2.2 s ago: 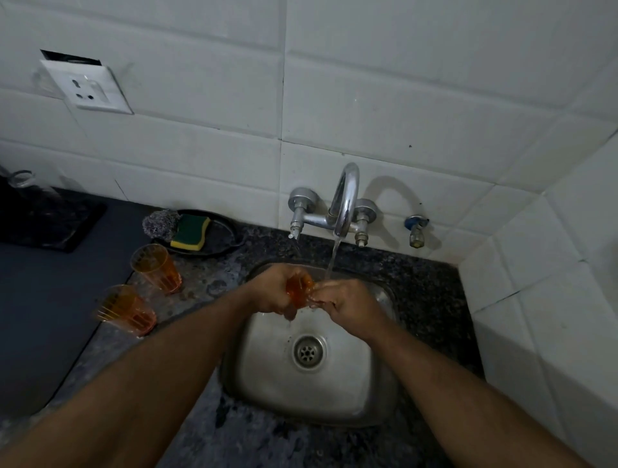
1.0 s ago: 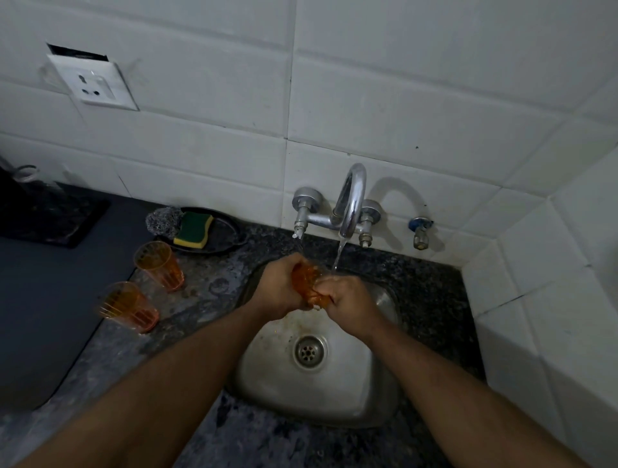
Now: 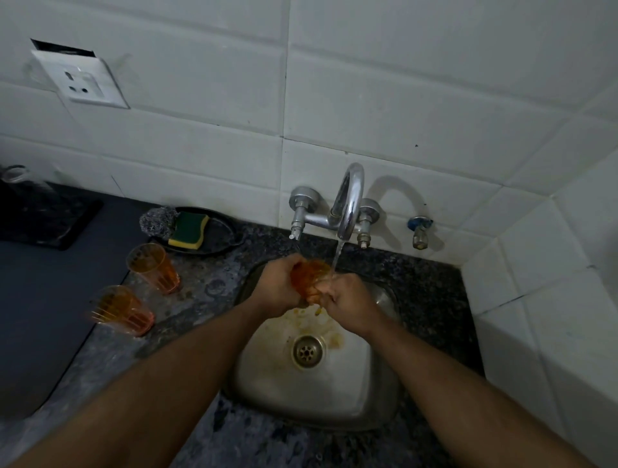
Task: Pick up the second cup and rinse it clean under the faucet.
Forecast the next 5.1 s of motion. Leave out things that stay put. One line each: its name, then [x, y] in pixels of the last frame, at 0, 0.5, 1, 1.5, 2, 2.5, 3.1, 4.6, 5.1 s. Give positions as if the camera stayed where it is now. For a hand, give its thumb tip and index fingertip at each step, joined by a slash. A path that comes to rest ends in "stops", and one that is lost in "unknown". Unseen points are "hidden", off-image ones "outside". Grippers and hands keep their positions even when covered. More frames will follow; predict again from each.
ribbed glass cup: [310, 279] [312, 293] [316, 289] [314, 308] [306, 303] [308, 285] [308, 294] [310, 307] [311, 297]
left hand: [306, 308]/[309, 275] [298, 317]/[315, 289] [309, 321]/[324, 287] [313, 328]/[323, 293] [301, 294]/[301, 304] [302, 261]/[311, 278] [303, 274]/[313, 291] [307, 290]/[306, 313] [304, 281]/[307, 294]
right hand: [313, 296]/[314, 302] [323, 302]/[316, 304] [309, 308]/[315, 279] [308, 298]/[321, 280] [312, 301]/[309, 299] [308, 298]/[301, 301] [320, 302]/[314, 305] [302, 321]/[319, 305] [312, 311]/[305, 316]

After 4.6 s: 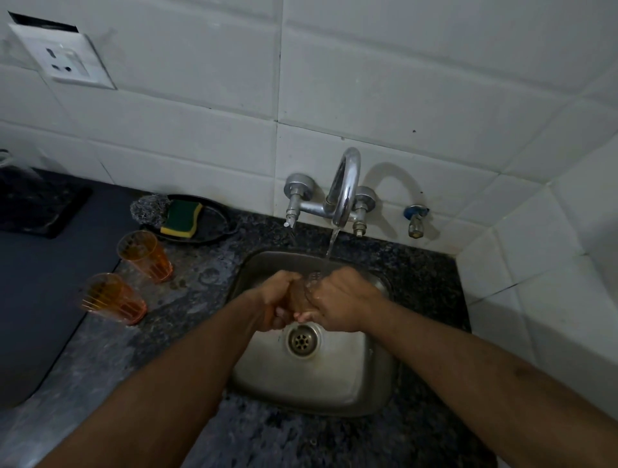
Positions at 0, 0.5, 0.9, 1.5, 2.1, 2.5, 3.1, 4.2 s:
ribbed glass cup: [304, 294] [306, 285] [304, 289] [300, 288] [306, 292] [312, 286] [311, 282] [318, 288]
left hand: [301, 278]/[301, 300] [299, 269]/[302, 282] [299, 275]/[300, 292] [304, 278]/[319, 287] [305, 276]/[309, 290] [303, 273]/[315, 286] [316, 278]/[303, 266] [313, 273]/[318, 282]
right hand: [297, 308]/[314, 293] [307, 298]/[299, 303] [299, 304]/[304, 306] [298, 301]/[322, 267] [312, 278]/[297, 280] [316, 267]/[300, 272] [321, 272]/[314, 267] [316, 281]/[316, 280]

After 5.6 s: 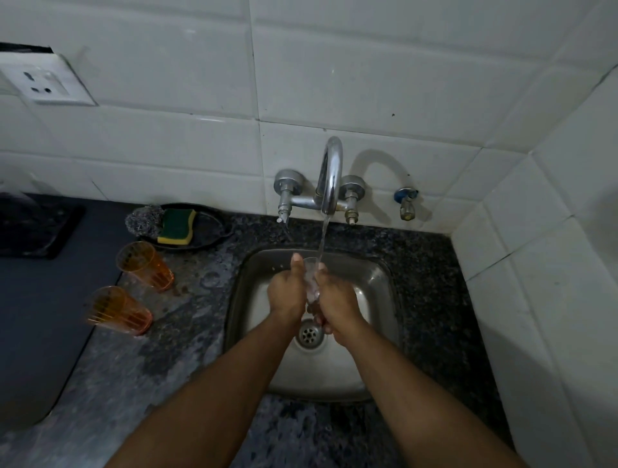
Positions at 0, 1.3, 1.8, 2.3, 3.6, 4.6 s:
ribbed glass cup: [311, 283] [314, 272] [313, 261] [303, 270] [306, 267] [316, 266]
left hand: [294, 250]/[315, 281] [304, 252]/[323, 264] [305, 244]/[326, 256] [286, 245]/[324, 261] [305, 264]/[318, 274] [274, 225]/[270, 215]
right hand: [321, 263]/[309, 284] [311, 263]/[311, 255] [307, 263]/[325, 237] [303, 249]/[306, 256] [295, 283]/[325, 230] [307, 294]/[318, 259]

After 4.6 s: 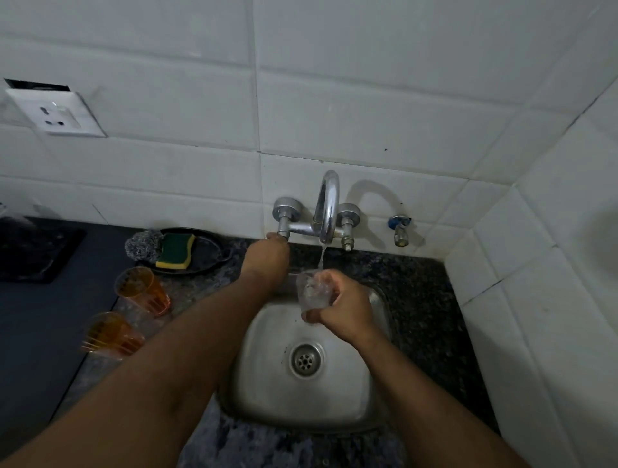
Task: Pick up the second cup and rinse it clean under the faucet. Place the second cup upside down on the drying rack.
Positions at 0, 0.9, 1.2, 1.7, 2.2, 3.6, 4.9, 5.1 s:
ribbed glass cup: [314, 292] [309, 314] [306, 305] [305, 298] [304, 298] [281, 357] outside outside
left hand: [272, 251]/[269, 241] [270, 249]/[264, 227] [269, 248]/[264, 225] [270, 248]/[265, 225] [268, 247]/[265, 225] [228, 364]/[227, 371] outside outside
right hand: [305, 320]/[315, 285] [308, 329]/[323, 296] [304, 316]/[316, 296] [295, 305]/[307, 281] [295, 304]/[308, 280] [273, 378]/[284, 349] outside outside

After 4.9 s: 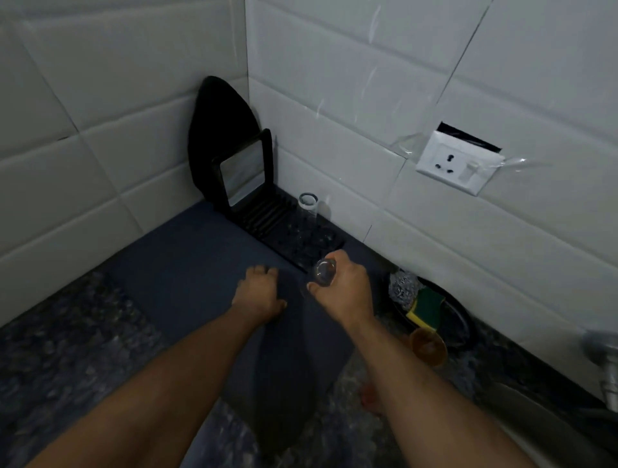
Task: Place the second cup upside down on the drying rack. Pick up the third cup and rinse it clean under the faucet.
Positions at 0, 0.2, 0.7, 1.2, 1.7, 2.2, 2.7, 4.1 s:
ribbed glass cup: [324, 273] [318, 251] [287, 227] stops
ribbed glass cup: [370, 391] [370, 391] [370, 391] [370, 391] [370, 391] [384, 381] [380, 379] outside
chrome faucet knob: [611, 398] [611, 398] [611, 398] [611, 398] [611, 398] [611, 398] [611, 398] outside
left hand: [285, 303]/[271, 269] [284, 294]/[261, 251] [283, 295]/[258, 249] [282, 295]/[258, 249] [306, 332]/[293, 304] [354, 456]/[340, 404] outside/[350, 398] outside/[603, 404]
right hand: [307, 284]/[327, 265] [301, 260]/[317, 241] [275, 231]/[284, 215] [276, 238]/[292, 203] [312, 296]/[325, 264] [394, 416]/[416, 367] [386, 437]/[408, 389] outside

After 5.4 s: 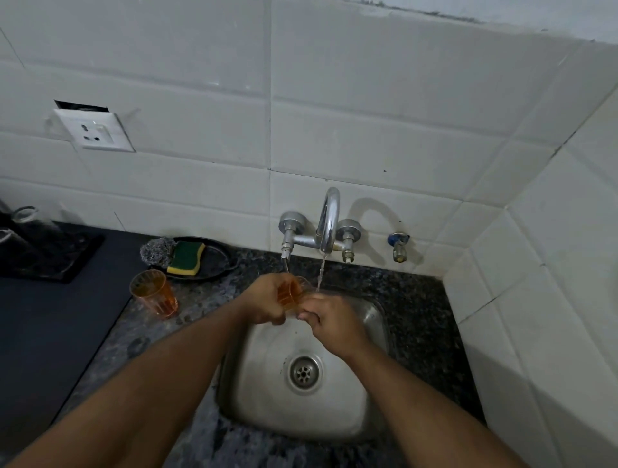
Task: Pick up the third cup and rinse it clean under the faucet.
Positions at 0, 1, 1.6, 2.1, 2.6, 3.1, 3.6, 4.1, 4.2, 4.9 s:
ribbed glass cup: [295, 293] [300, 299] [303, 294] [305, 299] [303, 309] [306, 294] [307, 303] [307, 315] [305, 302] [303, 313]
left hand: [279, 321]/[295, 296] [298, 323]/[302, 298] [300, 317]/[304, 291] [301, 323]/[306, 298] [295, 339]/[306, 311] [311, 320]/[310, 290] [307, 325]/[314, 302] [296, 341]/[309, 316] [308, 327]/[310, 296] [293, 340]/[306, 314]
right hand: [300, 309]/[298, 313] [304, 317]/[304, 317] [302, 312]/[306, 315] [302, 321]/[301, 320] [310, 322]/[307, 319] [310, 312]/[314, 314] [314, 318]/[317, 318] [328, 308]/[325, 313] [318, 312]/[316, 315] [320, 311]/[316, 315]

